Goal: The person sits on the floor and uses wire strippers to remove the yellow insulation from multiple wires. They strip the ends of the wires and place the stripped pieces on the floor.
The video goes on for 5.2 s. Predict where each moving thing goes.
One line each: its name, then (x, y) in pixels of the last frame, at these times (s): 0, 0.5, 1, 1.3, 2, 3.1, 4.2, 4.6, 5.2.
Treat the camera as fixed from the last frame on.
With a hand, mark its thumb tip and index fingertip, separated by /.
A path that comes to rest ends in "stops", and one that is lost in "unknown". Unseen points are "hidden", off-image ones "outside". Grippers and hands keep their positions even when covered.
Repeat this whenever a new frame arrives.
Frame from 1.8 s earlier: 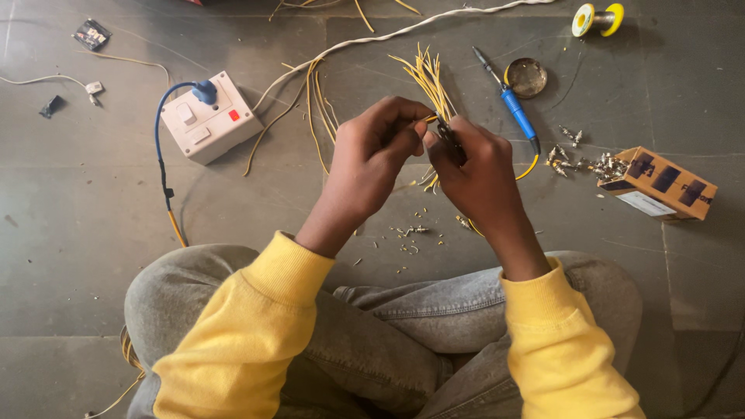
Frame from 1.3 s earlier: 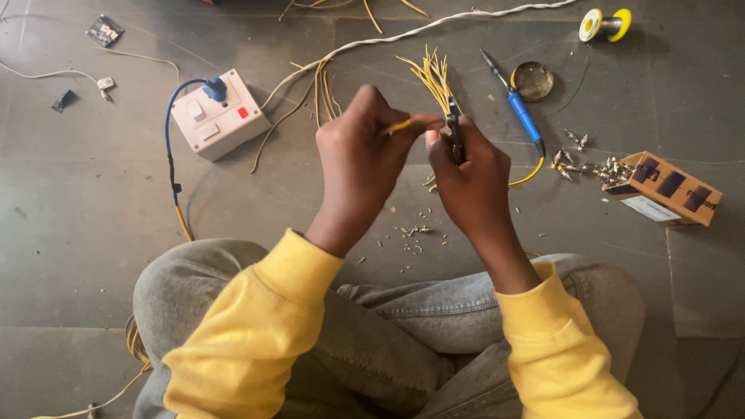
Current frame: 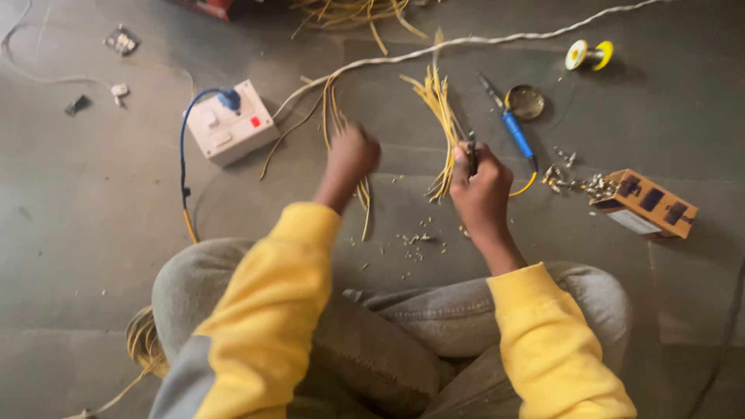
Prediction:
black wire stripper with red handles: (470, 155) (460, 159) (462, 165) (463, 172) (441, 185) (438, 189) (441, 185) stops
short yellow wire piece: hidden (335, 151) (381, 93) (377, 117) (399, 131) (402, 130) (414, 138) (410, 134) (411, 126)
left hand: (369, 135)/(363, 136) (350, 178)/(326, 168) (386, 145)/(391, 142) (413, 154)/(410, 156) (413, 154)/(405, 157) (422, 159)/(417, 158) (423, 157)/(421, 161) (423, 156)/(425, 157) (422, 147)/(433, 151)
right hand: (458, 151)/(461, 153) (456, 168)/(471, 167) (438, 163)/(432, 168) (431, 175)/(443, 161) (423, 184)/(431, 184) (417, 186)/(438, 193) (418, 181)/(436, 184) stops

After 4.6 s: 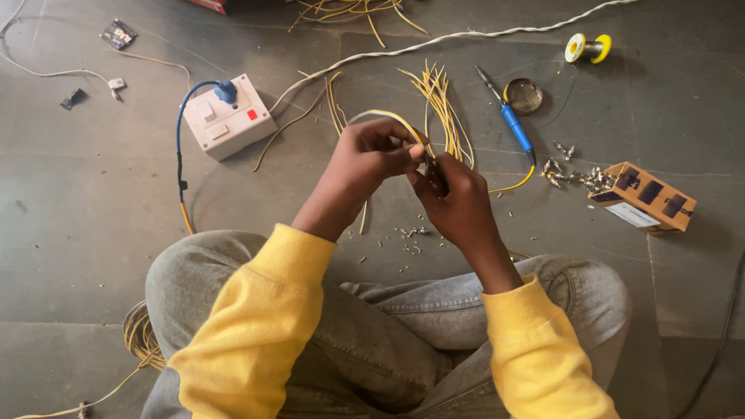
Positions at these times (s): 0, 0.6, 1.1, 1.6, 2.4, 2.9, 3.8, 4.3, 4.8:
black wire stripper with red handles: (435, 176) (438, 174) (448, 171) (485, 162) (453, 171) (451, 172) (458, 165) (499, 160) (462, 176)
short yellow wire piece: (406, 123) (407, 116) (405, 115) (427, 153) (439, 154) (435, 154) (417, 177) (428, 178) (394, 212)
left hand: (419, 145)/(421, 147) (418, 136)/(430, 140) (410, 127)/(422, 136) (429, 159)/(417, 131) (437, 158)/(431, 153) (436, 157)/(429, 151) (433, 141)/(430, 138) (438, 161)/(444, 163) (417, 144)/(419, 148)
right hand: (413, 172)/(434, 178) (415, 169)/(436, 177) (427, 163)/(431, 159) (456, 153)/(451, 152) (428, 159)/(445, 164) (429, 161)/(448, 173) (440, 156)/(444, 159) (451, 156)/(460, 153) (421, 180)/(437, 183)

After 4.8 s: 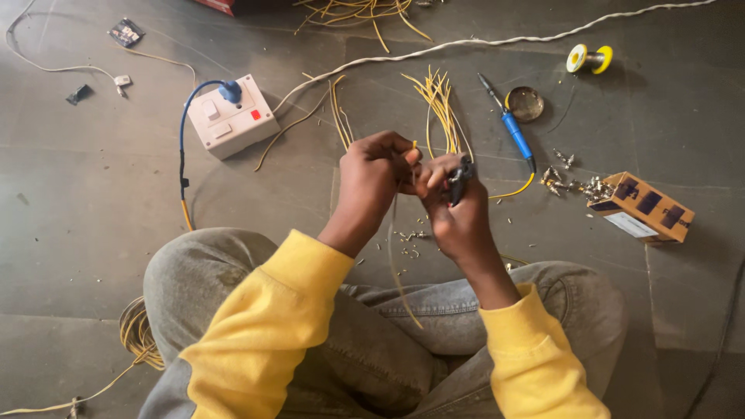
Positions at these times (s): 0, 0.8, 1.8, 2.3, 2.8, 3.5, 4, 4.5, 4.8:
black wire stripper with red handles: (460, 179) (449, 167) (444, 177) (459, 166) (468, 170) (466, 175) (474, 164) (442, 188) (430, 197)
short yellow wire piece: (393, 215) (424, 148) (419, 148) (424, 141) (427, 162) (440, 147) (417, 154) (412, 166) (396, 173)
left hand: (415, 148)/(417, 152) (423, 154)/(426, 152) (439, 163)/(410, 158) (449, 155)/(423, 153) (438, 144)/(443, 145) (448, 157)/(446, 154) (441, 148)/(416, 153) (406, 127)/(420, 107) (390, 114)/(403, 99)
right hand: (419, 183)/(435, 186) (439, 168)/(445, 154) (427, 176)/(427, 165) (444, 165)/(444, 173) (455, 170)/(462, 163) (449, 169)/(464, 172) (455, 163)/(473, 153) (416, 190)/(409, 207) (404, 199)/(405, 215)

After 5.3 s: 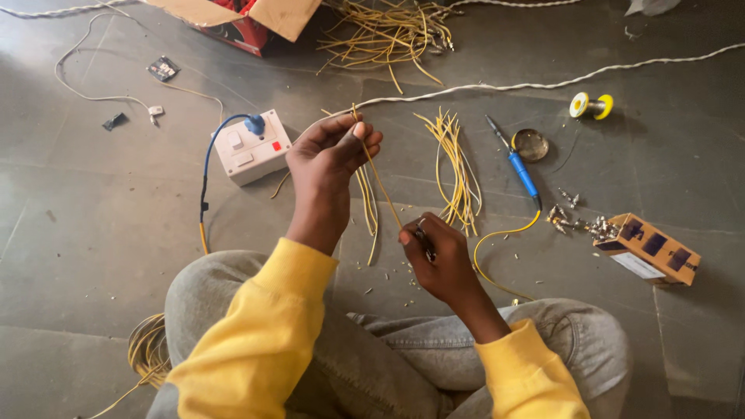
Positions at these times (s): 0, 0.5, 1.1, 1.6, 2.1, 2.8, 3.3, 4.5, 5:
black wire stripper with red handles: (424, 241) (482, 194) (456, 211) (471, 209) (474, 208) (441, 224) (441, 223) (447, 221) (448, 218)
short yellow wire piece: hidden (361, 191) (375, 175) (440, 181) (410, 166) (419, 159) (416, 158) (413, 156) (413, 152)
left hand: (361, 128)/(361, 122) (379, 228)/(367, 221) (383, 194)/(381, 191) (427, 196)/(428, 196) (435, 189)/(435, 193) (433, 178)/(434, 189) (428, 175)/(430, 183) (435, 181)/(437, 186) (435, 183)/(443, 186)
right hand: (405, 233)/(411, 239) (471, 189)/(477, 184) (439, 213)/(439, 212) (441, 208)/(433, 206) (443, 205)/(440, 206) (420, 215)/(425, 198) (418, 220)/(423, 198) (422, 214)/(431, 203) (425, 211)/(434, 201)

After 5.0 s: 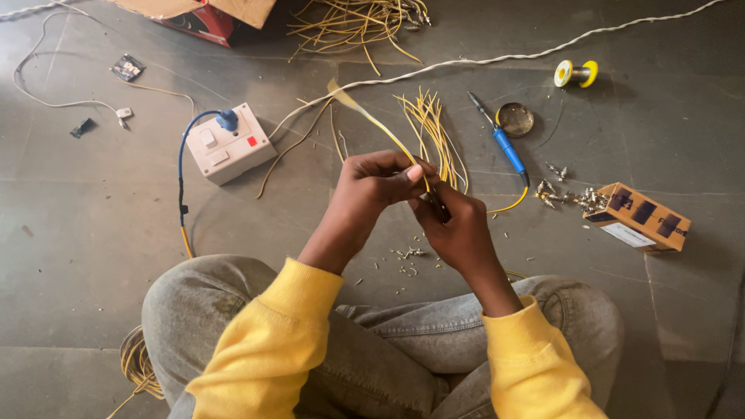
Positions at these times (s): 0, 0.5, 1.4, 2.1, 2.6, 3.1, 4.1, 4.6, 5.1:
black wire stripper with red handles: (436, 205) (436, 206) (436, 206) (438, 206) (473, 193) (477, 189) (453, 190) (444, 198) (445, 196)
short yellow wire piece: (395, 140) (391, 128) (396, 136) (401, 133) (398, 140) (428, 190) (430, 179) (433, 186) (422, 186)
left hand: (420, 171)/(429, 173) (422, 179)/(431, 175) (420, 168)/(432, 175) (420, 171)/(430, 177) (417, 166)/(427, 167) (427, 189)/(428, 179) (425, 184)/(427, 180) (423, 189)/(425, 178) (433, 196)/(427, 183)
right hand: (413, 199)/(421, 188) (413, 201)/(423, 192) (413, 201)/(419, 190) (416, 202)/(425, 192) (446, 185)/(443, 181) (445, 185)/(444, 182) (436, 187)/(440, 182) (425, 194)/(432, 181) (429, 195)/(437, 190)

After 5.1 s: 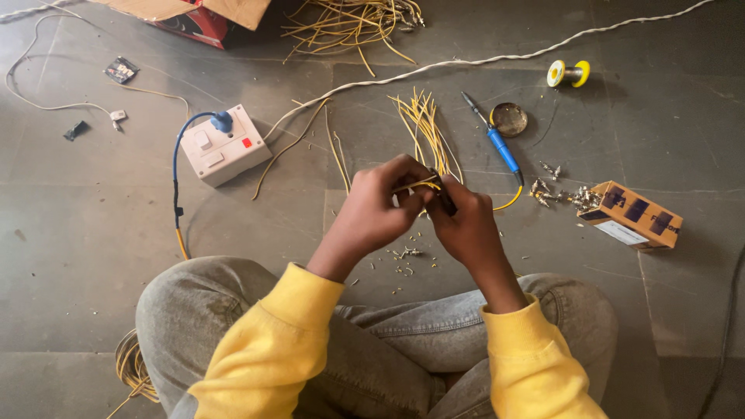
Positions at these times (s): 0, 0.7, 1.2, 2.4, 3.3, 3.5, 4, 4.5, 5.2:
black wire stripper with red handles: (442, 194) (443, 194) (440, 197) (456, 187) (448, 198) (447, 196) (447, 193) (443, 197) (448, 191)
short yellow wire piece: (419, 184) (406, 171) (414, 178) (403, 181) (434, 174) (433, 174) (431, 174) (417, 184) (404, 193)
left hand: (430, 195)/(424, 181) (435, 185)/(411, 175) (425, 180)/(418, 181) (410, 158)/(424, 166) (431, 180)/(431, 171) (428, 179)/(427, 173) (426, 183)/(427, 175) (448, 197)/(411, 184) (413, 161)/(418, 159)
right hand: (426, 193)/(434, 188) (427, 192)/(433, 191) (427, 193)/(433, 191) (437, 186)/(442, 191) (432, 190)/(443, 195) (431, 190)/(445, 198) (430, 186)/(447, 192) (434, 195)/(446, 195) (427, 188)/(433, 184)

